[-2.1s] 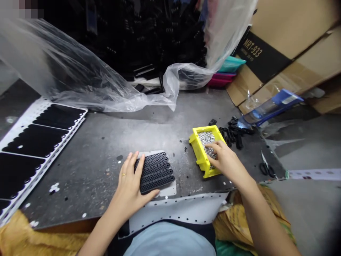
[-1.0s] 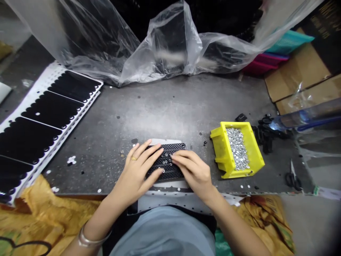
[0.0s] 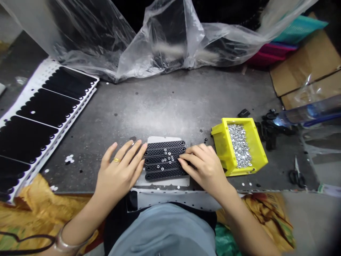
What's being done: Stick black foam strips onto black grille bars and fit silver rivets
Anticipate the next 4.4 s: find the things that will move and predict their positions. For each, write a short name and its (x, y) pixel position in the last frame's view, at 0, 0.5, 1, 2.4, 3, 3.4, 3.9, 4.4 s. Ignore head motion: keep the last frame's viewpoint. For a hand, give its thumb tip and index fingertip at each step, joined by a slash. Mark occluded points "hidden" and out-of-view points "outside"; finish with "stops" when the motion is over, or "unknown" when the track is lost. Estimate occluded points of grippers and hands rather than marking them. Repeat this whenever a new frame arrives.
left hand: (141, 161)/(149, 145) (155, 160)/(164, 151) (144, 161)/(150, 156) (142, 168)/(151, 165) (144, 170)/(148, 168) (147, 162)/(150, 162) (154, 175)/(164, 172) (147, 178)/(152, 172)
right hand: (180, 157)/(178, 156) (181, 160)/(180, 147) (176, 152)/(174, 151) (186, 169)/(184, 158) (184, 165)/(185, 167) (189, 176)/(187, 166) (179, 173)/(178, 171) (182, 173)/(180, 170)

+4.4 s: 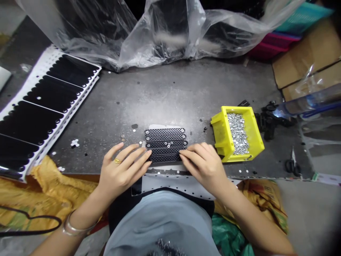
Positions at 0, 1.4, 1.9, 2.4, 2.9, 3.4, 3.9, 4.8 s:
nearly empty white backing sheet: (181, 185) (181, 185) (181, 185) (195, 195) (178, 189) (168, 182) (168, 182) (180, 189)
black foam strip: hidden hidden (141, 194) (136, 215) (177, 190) (153, 163) (160, 160) (164, 164)
left hand: (148, 160)/(153, 154) (158, 170)/(159, 148) (198, 194)/(210, 181) (142, 180)/(144, 184) (128, 180)/(127, 176) (144, 158)/(147, 161) (147, 158)/(144, 163) (142, 179)/(141, 181)
right hand: (181, 156)/(180, 153) (181, 154)/(173, 156) (242, 148)/(234, 126) (145, 194)/(139, 180) (180, 183)/(180, 172) (157, 166)/(151, 165) (174, 163)/(169, 158) (208, 179)/(204, 176)

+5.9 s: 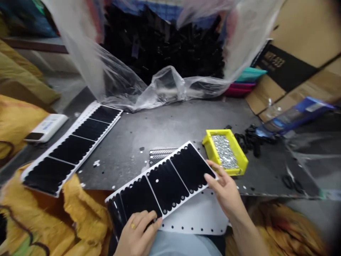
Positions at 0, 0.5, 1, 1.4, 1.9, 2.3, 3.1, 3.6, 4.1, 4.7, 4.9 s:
sheet of black foam strips: (163, 186) (159, 200) (161, 200) (170, 207) (170, 207) (170, 207) (176, 209) (166, 207) (158, 205) (164, 203) (164, 203)
black foam strip: hidden hidden (243, 181) (165, 171) (169, 172) (168, 169) stops
black foam strip: hidden hidden hidden hidden hidden hidden (199, 182) (197, 183) (196, 166) (158, 164) (158, 164)
left hand: (151, 228)/(162, 224) (201, 175)/(206, 181) (198, 178)/(202, 168) (147, 169)/(150, 170) (152, 168)/(150, 173) (151, 167)/(148, 172) (193, 184)/(200, 183) (194, 178)/(198, 182) (192, 182)/(193, 177) (150, 163)/(152, 165) (150, 162)/(152, 165)
right hand: (209, 174)/(205, 160) (206, 187)/(201, 173) (239, 167)/(237, 160) (160, 172)/(156, 170) (175, 168)/(172, 165) (188, 164)/(184, 161) (205, 185)/(202, 176) (200, 186)/(196, 176) (198, 170)/(194, 163) (155, 165)/(153, 165) (156, 165)/(154, 165)

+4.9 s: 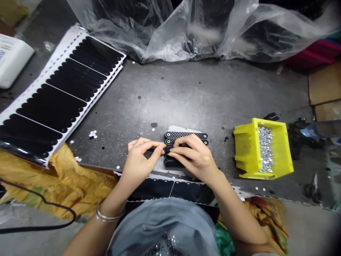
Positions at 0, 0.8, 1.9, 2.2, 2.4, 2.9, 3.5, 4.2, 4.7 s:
sheet of black foam strips: (172, 190) (172, 190) (166, 192) (162, 190) (162, 190) (172, 187) stops
black foam strip: (173, 150) (182, 149) stops
black foam strip: hidden hidden hidden (219, 218) (219, 215) (273, 222) (235, 176) (175, 142) (184, 142)
left hand: (163, 146)/(164, 149) (164, 145)/(161, 151) (213, 191)/(222, 196) (219, 201)/(220, 203) (218, 196)/(217, 201) (213, 168)/(219, 151) (208, 146)/(203, 133) (162, 140)/(165, 143) (164, 139)/(163, 144)
right hand: (174, 154)/(170, 153) (201, 150)/(196, 148) (231, 206)/(235, 201) (229, 203)/(231, 200) (222, 208)/(224, 198) (280, 226)/(288, 215) (230, 185)/(234, 175) (174, 147)/(168, 143) (204, 142)/(200, 140)

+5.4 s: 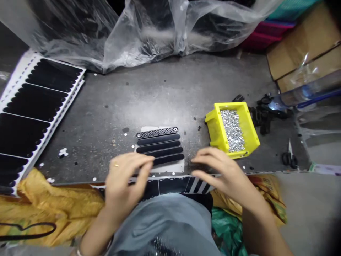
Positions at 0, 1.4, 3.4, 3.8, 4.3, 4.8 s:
set of black grille bars: (159, 146) (159, 146) (197, 162) (156, 152) (160, 150) (160, 150)
nearly empty white backing sheet: hidden hidden hidden hidden (220, 203) (180, 199)
sheet of black foam strips: (159, 187) (158, 187) (108, 193) stops
black foam strip: hidden hidden hidden hidden (141, 209) (145, 226)
left hand: (151, 162)/(154, 158) (173, 177)/(176, 177) (185, 185)/(166, 130) (125, 182)/(124, 183) (149, 177)/(154, 165) (143, 182)/(149, 168)
right hand: (191, 167)/(188, 159) (225, 186)/(223, 172) unknown

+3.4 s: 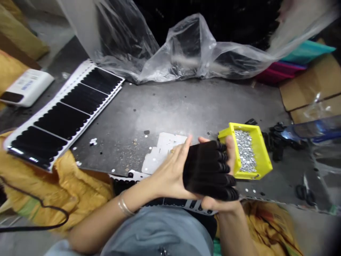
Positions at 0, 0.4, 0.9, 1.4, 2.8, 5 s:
set of black grille bars: (210, 171) (170, 155) (174, 155) stops
nearly empty white backing sheet: hidden hidden (232, 211) (192, 202) (170, 200) (227, 206)
black foam strip: hidden hidden (156, 198) (159, 213) (169, 170) (173, 166)
left hand: (196, 191)/(189, 136) (140, 177)/(138, 178) (168, 174)/(170, 166) (159, 180)/(163, 169) (154, 166)/(152, 171) (177, 182)/(181, 183)

